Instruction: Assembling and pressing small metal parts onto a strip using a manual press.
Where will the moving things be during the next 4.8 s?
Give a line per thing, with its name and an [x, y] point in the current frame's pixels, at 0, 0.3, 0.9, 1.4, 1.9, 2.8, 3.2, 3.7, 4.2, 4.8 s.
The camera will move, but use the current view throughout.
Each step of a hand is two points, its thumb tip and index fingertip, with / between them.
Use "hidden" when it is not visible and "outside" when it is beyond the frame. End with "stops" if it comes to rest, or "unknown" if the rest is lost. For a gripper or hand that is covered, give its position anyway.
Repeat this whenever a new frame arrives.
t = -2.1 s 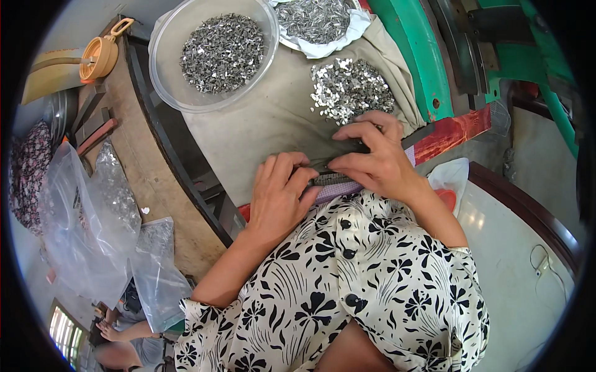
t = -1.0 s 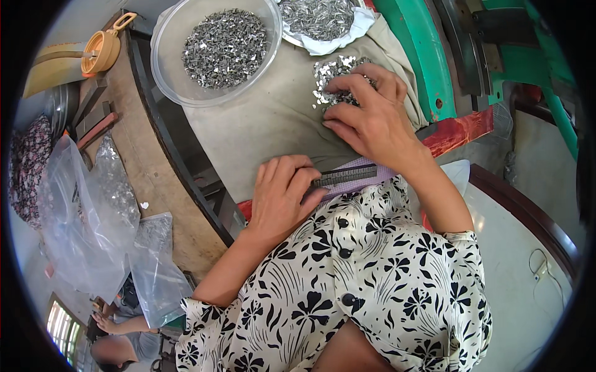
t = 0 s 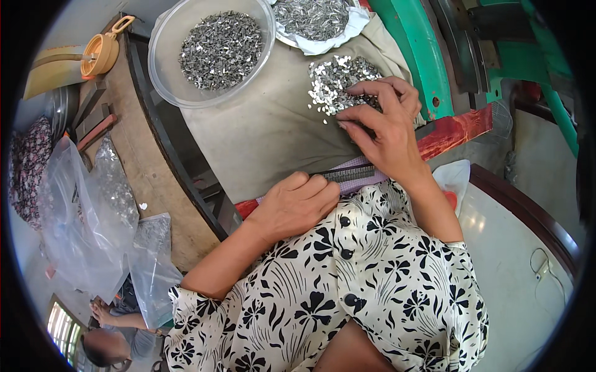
left hand: [323, 206]/[327, 196] [293, 156]/[297, 148] [296, 144]/[288, 138] [297, 161]/[292, 154] [315, 189]/[312, 180] [320, 193]/[316, 177] [328, 188]/[330, 174] [328, 190]/[324, 178] [326, 191]/[324, 178] [332, 189]/[333, 177]
right hand: [347, 125]/[346, 118] [335, 129]/[330, 120] [344, 145]/[340, 138] [343, 131]/[337, 121] [332, 125]/[332, 118] [317, 114]/[317, 104] [329, 127]/[330, 119] [356, 164]/[354, 155] [329, 129]/[329, 124] [357, 182]/[356, 174]

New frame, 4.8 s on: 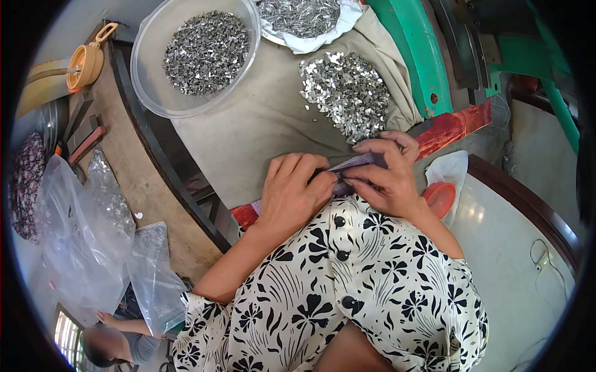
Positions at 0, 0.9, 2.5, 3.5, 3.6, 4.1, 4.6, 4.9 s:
dark slotted metal strip: [339, 176] [335, 176] [331, 179] [326, 180] [324, 181] [328, 178] [339, 175] [335, 177]
left hand: [329, 189]/[329, 177] [317, 193]/[319, 175] [300, 155]/[298, 150] [298, 156]/[294, 146] [295, 155]/[292, 147] [293, 158]/[290, 150] [328, 186]/[326, 179] [327, 188]/[325, 174]
right hand: [354, 182]/[353, 174] [346, 134]/[344, 126] [357, 171]/[350, 166] [344, 156]/[345, 149] [349, 176]/[346, 169] [331, 121]/[323, 116] [355, 173]/[357, 167] [351, 150]/[348, 141]

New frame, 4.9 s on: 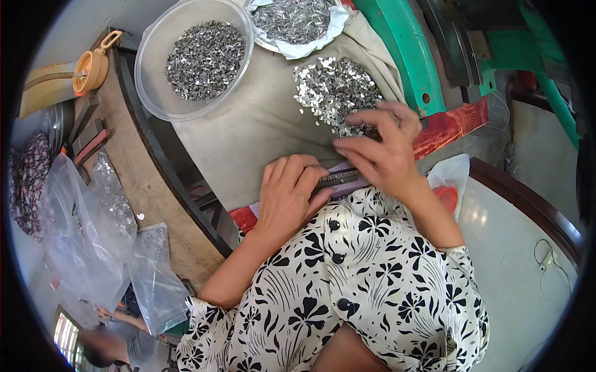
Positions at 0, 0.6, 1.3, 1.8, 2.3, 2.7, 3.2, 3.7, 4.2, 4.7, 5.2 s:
dark slotted metal strip: [331, 179] [330, 180] [337, 178] [334, 181] [341, 177] [341, 177] [342, 178] [348, 178] [349, 175] [328, 181] [331, 180]
left hand: [323, 191]/[321, 177] [323, 192]/[322, 176] [327, 192]/[327, 178] [328, 192]/[327, 176] [330, 190]/[332, 180] [327, 190]/[327, 183] [331, 191]/[327, 179] [340, 188]/[338, 176] [339, 189]/[339, 178] [311, 195]/[309, 173] [314, 194]/[317, 182]
right hand: [346, 152]/[342, 143] [330, 127]/[326, 121] [357, 185]/[355, 177] [347, 189]/[346, 182] [371, 177]/[372, 170] [360, 186]/[358, 178] [346, 151]/[346, 146] [337, 151]/[339, 146] [352, 155]/[353, 147] [348, 162]/[350, 155] [357, 186]/[359, 177]

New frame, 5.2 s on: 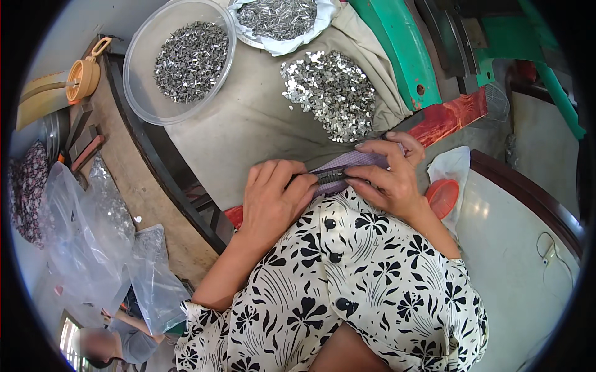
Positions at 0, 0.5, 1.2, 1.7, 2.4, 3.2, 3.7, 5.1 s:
dark slotted metal strip: [326, 177] [325, 176] [326, 177] [317, 179] [298, 162] [299, 165] [306, 161] hidden
left hand: [308, 191]/[311, 179] [310, 191]/[313, 180] [312, 196]/[312, 177] [288, 198]/[288, 181] [274, 182]/[265, 161] [279, 184]/[272, 171] [277, 183]/[271, 171] unknown
right hand: [353, 182]/[354, 173] [344, 180]/[345, 176] [353, 184]/[355, 171] [351, 180]/[350, 165] [335, 166]/[330, 150] [334, 161]/[332, 157] [349, 149]/[347, 143] [313, 130]/[312, 125]

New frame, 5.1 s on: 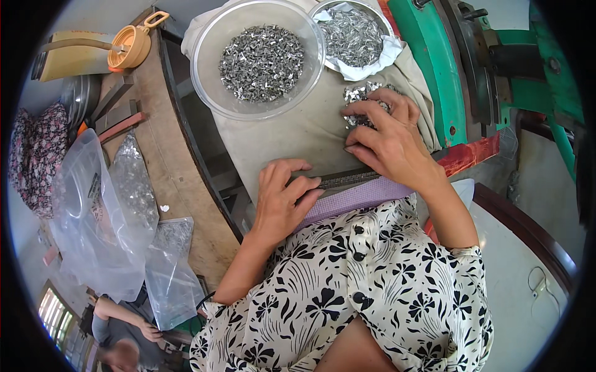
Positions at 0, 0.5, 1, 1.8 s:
dark slotted metal strip: hidden [327, 180] [336, 178] [343, 178]
right hand: [357, 151]/[358, 146] [342, 187]/[341, 182] [355, 180]/[353, 173] [352, 167]/[346, 165]

